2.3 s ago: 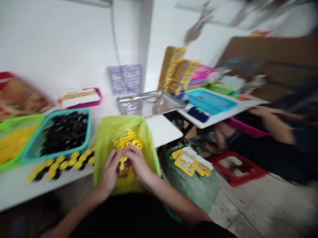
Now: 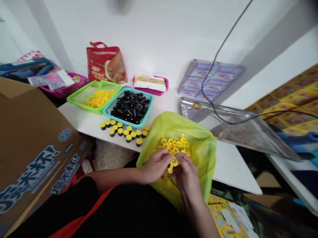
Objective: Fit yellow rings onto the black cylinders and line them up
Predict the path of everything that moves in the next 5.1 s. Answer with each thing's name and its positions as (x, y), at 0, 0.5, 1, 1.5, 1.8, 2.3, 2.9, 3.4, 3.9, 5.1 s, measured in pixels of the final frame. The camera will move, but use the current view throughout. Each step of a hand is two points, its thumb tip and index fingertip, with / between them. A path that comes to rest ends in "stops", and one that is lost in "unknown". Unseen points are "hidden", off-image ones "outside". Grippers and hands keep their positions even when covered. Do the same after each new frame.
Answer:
black cylinder with yellow cap: (170, 161) (168, 153) (168, 158) (124, 137) (120, 136) stops
yellow ring with tabs: (173, 163) (170, 151) hidden hidden hidden hidden hidden hidden hidden hidden
black cylinder with yellow cap: hidden hidden hidden hidden hidden hidden (138, 114) (162, 160) (153, 156) (157, 147)
left hand: (174, 153)/(166, 161) (170, 146)/(165, 152) (176, 163)/(170, 159) (130, 139)/(124, 139) (123, 138)/(119, 136) (118, 116)/(121, 113) (141, 118)/(138, 115) (168, 156)/(162, 149) (158, 142)/(154, 146) (164, 153)/(159, 146)
right hand: (174, 153)/(176, 157) (169, 156)/(171, 153) (172, 160)/(174, 155) (168, 157)/(169, 159) (172, 156)/(175, 159) (166, 158)/(168, 162) (170, 156)/(172, 154) (160, 165)/(164, 157) (154, 163)/(154, 157) (174, 153)/(171, 150)

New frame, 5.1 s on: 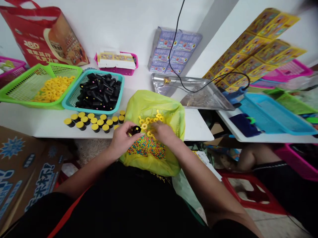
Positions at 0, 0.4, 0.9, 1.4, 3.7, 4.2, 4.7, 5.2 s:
black cylinder with yellow cap: (135, 130) (135, 130) (136, 131) (140, 136) (147, 139) (153, 142) (150, 163) (148, 141)
yellow ring with tabs: hidden hidden hidden (147, 133) (148, 142) (158, 148) (152, 148) (147, 148)
left hand: (142, 134)/(137, 129) (142, 133)/(136, 129) (142, 134)/(136, 129) (145, 139)/(142, 134) unknown
right hand: (153, 131)/(151, 129) (159, 131)/(157, 132) (148, 141)/(146, 139) (149, 134)/(148, 133) (151, 131)/(151, 134) (149, 147)/(152, 145) (144, 180)/(147, 156) (147, 138)/(150, 144)

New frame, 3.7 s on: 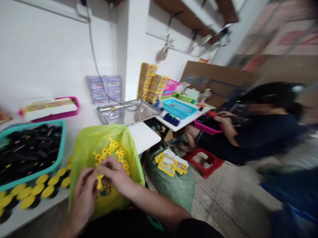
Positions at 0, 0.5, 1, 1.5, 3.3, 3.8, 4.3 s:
black cylinder with yellow cap: (98, 177) (102, 177) (100, 204) (101, 178) (107, 164) (103, 169) (99, 174)
yellow ring with tabs: (100, 180) (108, 181) (105, 184) (102, 186) hidden hidden hidden
right hand: (98, 167)/(103, 169) (98, 186)/(104, 180) (96, 231)/(102, 196) (98, 177)/(106, 179) (103, 183)/(107, 166) unknown

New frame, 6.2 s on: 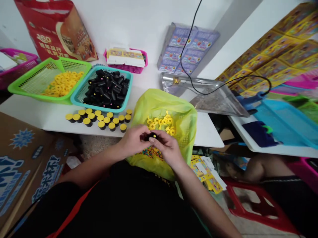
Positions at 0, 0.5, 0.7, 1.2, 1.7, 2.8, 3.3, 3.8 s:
black cylinder with yellow cap: (151, 137) (149, 145) (145, 146) (149, 140) (147, 140) (151, 142) (155, 139) (152, 139)
left hand: (153, 141)/(151, 138) (140, 132)/(139, 134) (138, 132)/(137, 135) (154, 143)/(155, 139) (151, 143)/(149, 137) (155, 147)/(152, 144) (159, 138)/(155, 144) (160, 139)/(155, 145)
right hand: (150, 137)/(148, 133) (147, 149)/(147, 151) (142, 150)/(140, 147) (157, 140)/(155, 138) (164, 145)/(162, 144) (156, 134)/(152, 141) (159, 133)/(155, 141) (160, 135)/(151, 138)

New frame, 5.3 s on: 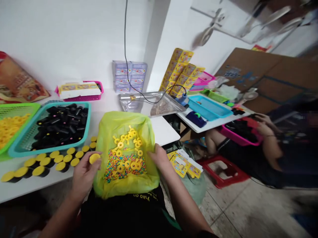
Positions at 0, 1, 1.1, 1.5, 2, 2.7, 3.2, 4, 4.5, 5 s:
black cylinder with yellow cap: (94, 159) (112, 139) stops
black cylinder with yellow cap: hidden hidden hidden hidden (78, 121) (136, 147) (138, 149) (141, 154) (137, 153) (135, 154)
basket lined with yellow-green bag: (126, 154) (145, 149) (146, 149) (150, 154) (148, 153) (145, 148) stops
left hand: (99, 158)/(98, 155) (114, 139)/(113, 137) (114, 140)/(112, 137) (80, 128)/(78, 126) (85, 126)/(83, 120) (128, 148)/(126, 145) (123, 145)/(123, 145) (134, 157)/(136, 146) (139, 158)/(140, 149) (140, 159)/(137, 152)
right hand: (149, 151)/(151, 146) (166, 151)/(167, 148) (167, 151)/(168, 147) (166, 156)/(167, 151) (167, 154)/(170, 152) (134, 151)/(136, 147) unknown

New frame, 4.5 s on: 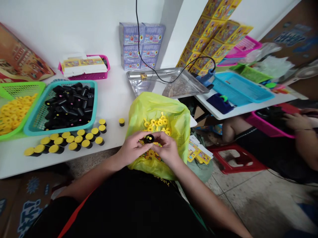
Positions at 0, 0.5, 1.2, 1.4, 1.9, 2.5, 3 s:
black cylinder with yellow cap: (149, 139) (146, 139) (147, 142) (146, 143) (146, 144) (153, 137) (156, 139)
left hand: (151, 144)/(152, 134) (152, 146)/(148, 137) (156, 149)/(151, 144) (156, 149)/(150, 145) (155, 148)/(146, 147) (154, 139)/(152, 140) (155, 139)/(152, 142)
right hand: (147, 143)/(151, 139) (153, 152)/(150, 154) (151, 138)/(154, 138) (150, 138)/(154, 139) (149, 138)/(152, 140) (153, 134)/(153, 137) (156, 134)/(154, 137)

